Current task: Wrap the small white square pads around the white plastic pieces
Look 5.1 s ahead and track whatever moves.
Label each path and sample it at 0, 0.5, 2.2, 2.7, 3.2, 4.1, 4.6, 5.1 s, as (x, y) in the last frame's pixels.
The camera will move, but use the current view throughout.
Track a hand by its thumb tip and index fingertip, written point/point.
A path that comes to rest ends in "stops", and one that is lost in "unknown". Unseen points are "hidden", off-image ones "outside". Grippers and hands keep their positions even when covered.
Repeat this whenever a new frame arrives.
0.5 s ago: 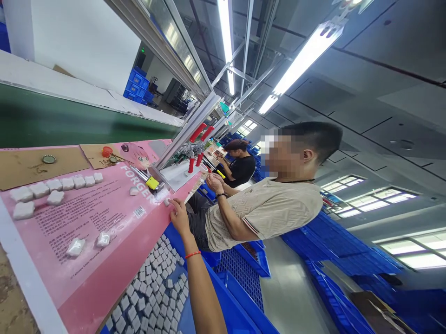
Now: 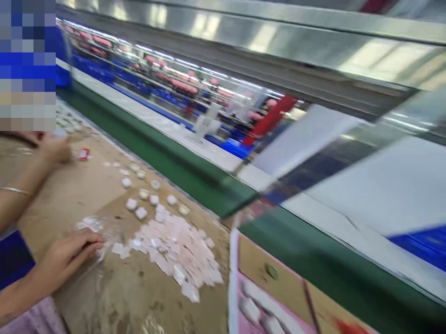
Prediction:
white plastic piece with yellow center: hidden hidden hidden (127, 297) (127, 297) (127, 297) (127, 298) (123, 309)
small white square pad: hidden hidden outside outside outside outside outside (125, 312)
left hand: (88, 245)/(98, 248) (108, 237)/(117, 233) (141, 301)/(146, 280) unknown

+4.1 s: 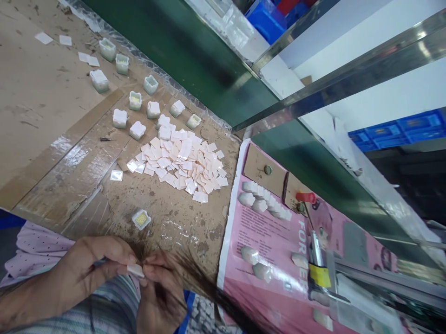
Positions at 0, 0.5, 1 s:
small white square pad: (136, 270) (154, 246) (143, 231)
right hand: (144, 270)/(138, 269) (157, 263)/(143, 256) (147, 257)/(134, 244)

